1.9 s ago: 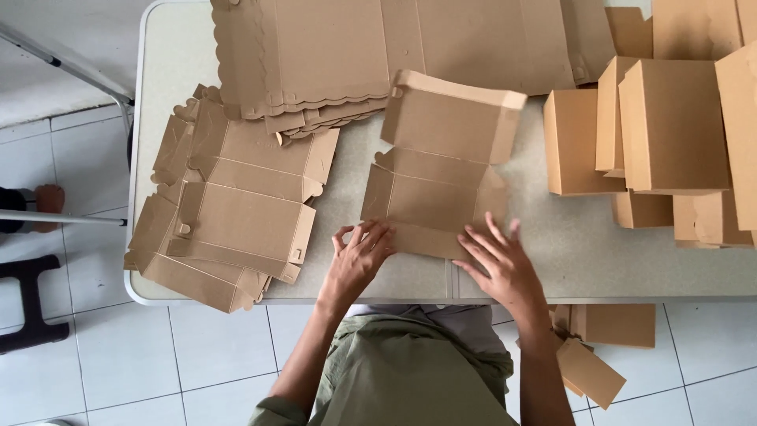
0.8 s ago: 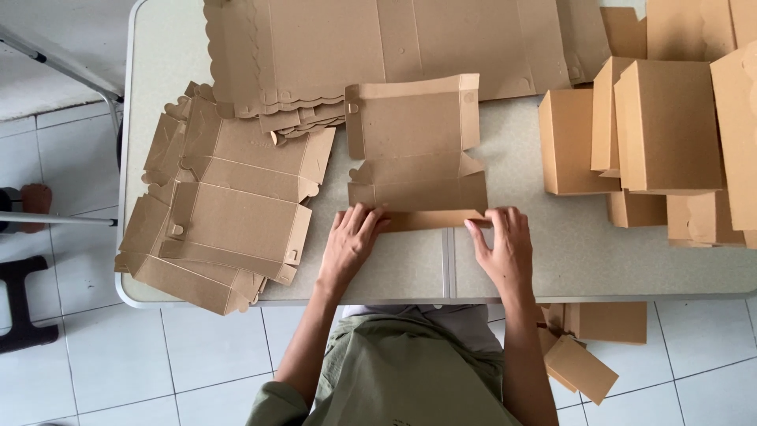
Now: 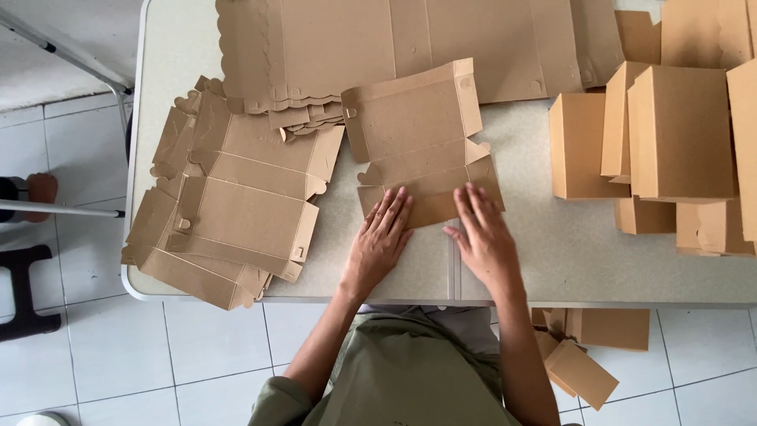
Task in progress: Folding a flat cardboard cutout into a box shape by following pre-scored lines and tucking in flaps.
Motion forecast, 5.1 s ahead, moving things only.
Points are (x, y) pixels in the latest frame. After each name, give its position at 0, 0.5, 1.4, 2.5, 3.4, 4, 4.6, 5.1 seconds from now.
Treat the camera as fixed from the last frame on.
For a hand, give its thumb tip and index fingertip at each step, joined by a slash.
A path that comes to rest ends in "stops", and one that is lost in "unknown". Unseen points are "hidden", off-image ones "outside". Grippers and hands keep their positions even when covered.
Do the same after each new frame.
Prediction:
brown cardboard box cutout: (421, 151) (422, 170) (437, 191) (431, 188) (421, 190) (437, 203) (418, 187) (452, 199)
left hand: (414, 232)/(412, 199) (405, 277)/(395, 210) (393, 228)/(384, 233) (396, 217)/(395, 185) (429, 250)/(417, 211) (418, 246)/(418, 222) (401, 233)/(379, 199) (425, 241)/(423, 235)
right hand: (443, 230)/(454, 191) (483, 247)/(484, 222) (506, 224)/(527, 220) (466, 217)/(444, 191) (452, 211)/(460, 179) (427, 235)/(451, 201) (427, 263)/(434, 218) (517, 205)/(521, 197)

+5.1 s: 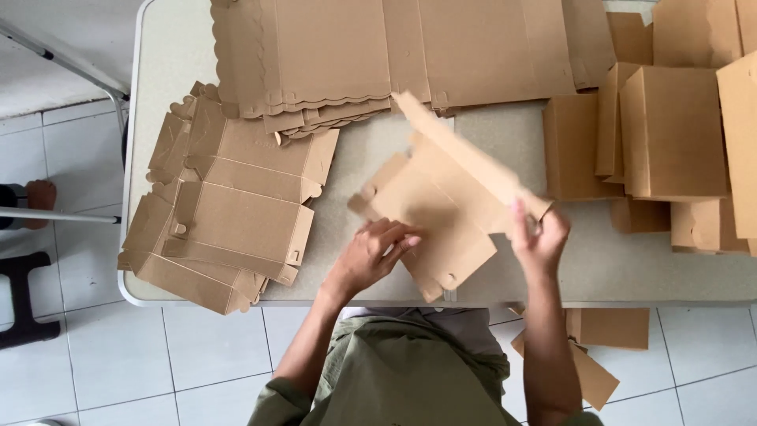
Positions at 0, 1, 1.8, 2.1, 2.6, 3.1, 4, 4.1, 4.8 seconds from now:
brown cardboard box cutout: (450, 199) (409, 216) stops
left hand: (422, 241)/(421, 235) (430, 163)/(422, 169) (438, 172)/(437, 163) (435, 167)/(435, 161) stops
right hand: (515, 204)/(518, 196) (450, 149)/(469, 125) (457, 139)/(459, 125) (455, 146)/(457, 137) (450, 152)/(455, 136) (457, 151)/(454, 151) stops

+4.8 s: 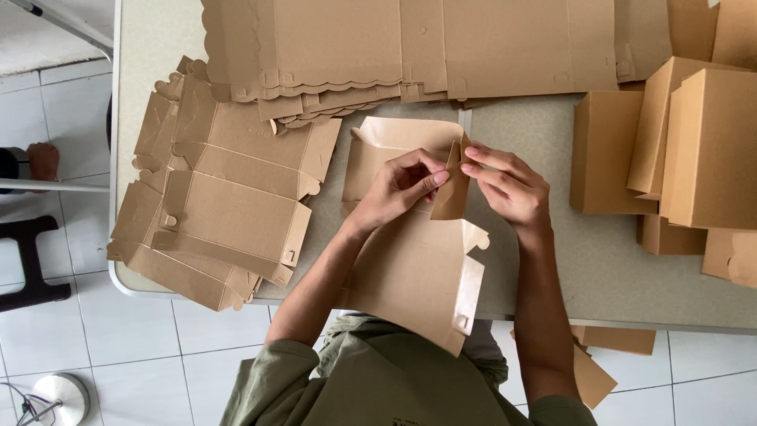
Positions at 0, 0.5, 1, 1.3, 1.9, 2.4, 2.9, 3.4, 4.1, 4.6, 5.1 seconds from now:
brown cardboard box cutout: (414, 230) (409, 229) (404, 233) (401, 234) (433, 225) (443, 213) (440, 121) (492, 68) (421, 83) (418, 83) (409, 93)
left hand: (445, 177)/(446, 172) (447, 181)/(452, 163) (460, 192)/(454, 163) (465, 190)/(455, 167) (453, 196)/(451, 188) (391, 145)/(386, 147) (310, 108)/(312, 119) (402, 144)/(357, 108) (442, 195)/(441, 195) (434, 191)/(439, 201) (452, 181)/(437, 179)
right hand: (476, 162)/(462, 167) (480, 164)/(469, 157) (458, 168)/(470, 156) (459, 168)/(462, 158) (484, 146)/(477, 148) (498, 158)/(500, 159) (633, 144)/(559, 148) (505, 194)/(508, 116) (460, 151)/(476, 112) (453, 166)/(463, 117) (431, 180)/(449, 120)

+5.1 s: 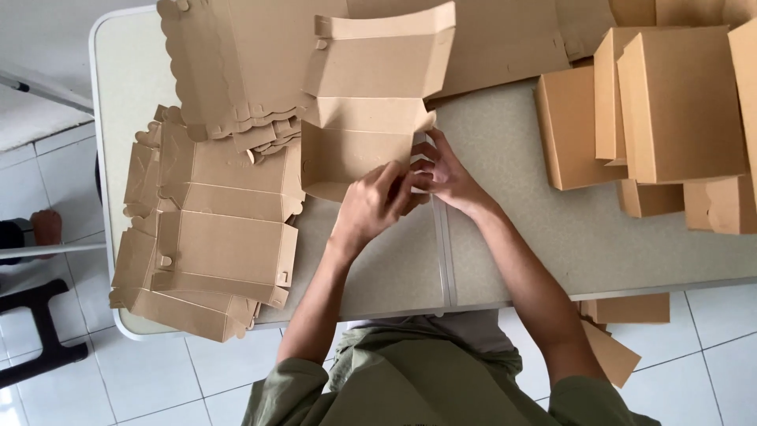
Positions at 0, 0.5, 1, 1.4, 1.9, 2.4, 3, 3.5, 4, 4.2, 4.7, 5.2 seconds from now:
brown cardboard box cutout: (373, 104) (369, 104) (367, 105) (366, 107) (368, 107) (377, 110) (359, 111) (389, 106) (383, 89) (383, 92) (379, 90) (388, 92)
left hand: (425, 179)/(411, 180) (401, 169)/(396, 158) (400, 169)/(403, 171) (407, 176)/(405, 176) (409, 179)/(411, 179) (413, 186)/(413, 183) (412, 188)/(407, 180) (421, 193)/(417, 162) (426, 185)/(425, 166) (423, 179)/(426, 163) (423, 177)/(427, 166) (421, 179)/(428, 156)
right hand: (408, 182)/(417, 124) (413, 183)/(414, 181) (426, 176)/(427, 182) (408, 174)/(425, 180) (423, 162)/(436, 172) (437, 169)/(441, 179) (419, 178)/(427, 175) (413, 180)/(417, 153) (437, 163)/(429, 154) (442, 150)/(429, 152) (436, 152)/(427, 151) (447, 154)/(433, 124)

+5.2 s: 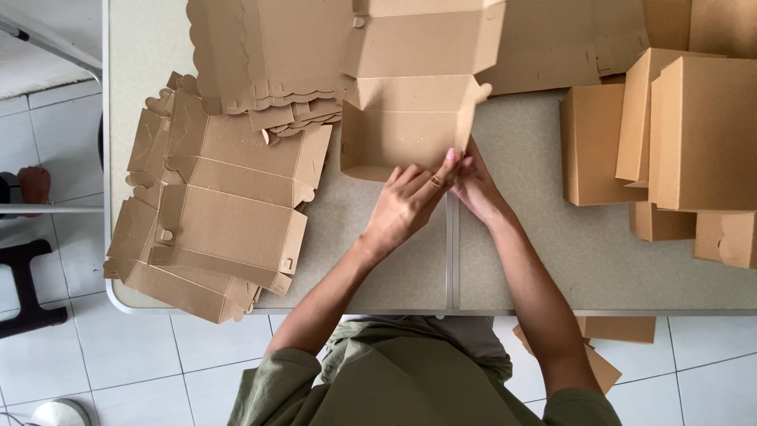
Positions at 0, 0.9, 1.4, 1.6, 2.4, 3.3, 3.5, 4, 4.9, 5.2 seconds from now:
brown cardboard box cutout: (416, 88) (414, 126) (433, 128) (430, 159) (440, 192) (443, 210) (443, 219) (450, 215) (475, 89) (456, 105)
left hand: (443, 181)/(454, 159) (358, 119)/(333, 93) (332, 129)/(378, 127) (345, 137)/(382, 126) (399, 146)/(404, 171) (389, 139)/(386, 136) (341, 138)/(412, 121) (387, 138)/(391, 137) (422, 163)/(376, 129) (416, 174)/(392, 157)
right hand: (468, 157)/(455, 124) (528, 168)/(475, 140) (548, 130)/(520, 124) (509, 154)/(486, 143) (478, 143)/(474, 150) (496, 123)/(486, 139) (489, 136)/(490, 154) (527, 125)/(473, 137) (502, 133)/(496, 130) (480, 140)/(478, 146)

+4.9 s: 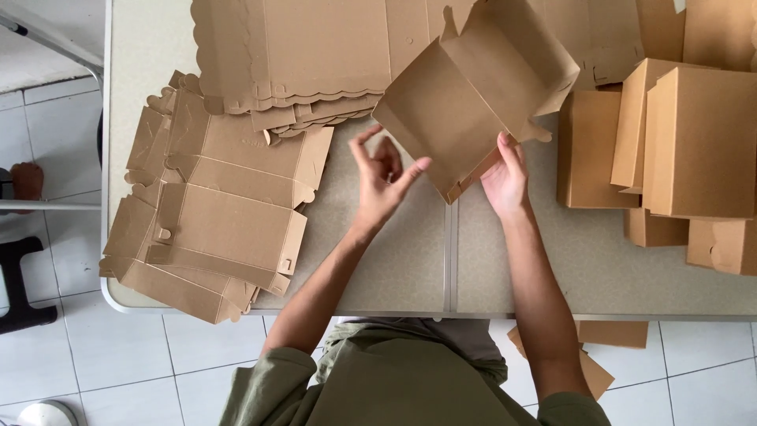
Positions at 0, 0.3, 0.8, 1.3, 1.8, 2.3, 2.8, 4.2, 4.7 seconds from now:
brown cardboard box cutout: (478, 92) (459, 108) (427, 111) (417, 99) (419, 84) (413, 81) stops
left hand: (426, 164)/(381, 130) (420, 174)/(397, 157) (453, 196)/(446, 189) (442, 187)/(439, 164) (449, 191)/(450, 166) (437, 181)/(441, 175) (441, 177)/(442, 162) (434, 172)/(436, 171) (436, 175)/(437, 182)
right hand: (504, 137)/(498, 133) (483, 143)/(480, 149) (460, 162)/(459, 141) (433, 200)/(426, 168) (457, 158)/(467, 143) (451, 157)/(449, 162) (442, 161)/(447, 169) (440, 168)/(448, 170) (447, 164)/(452, 170)

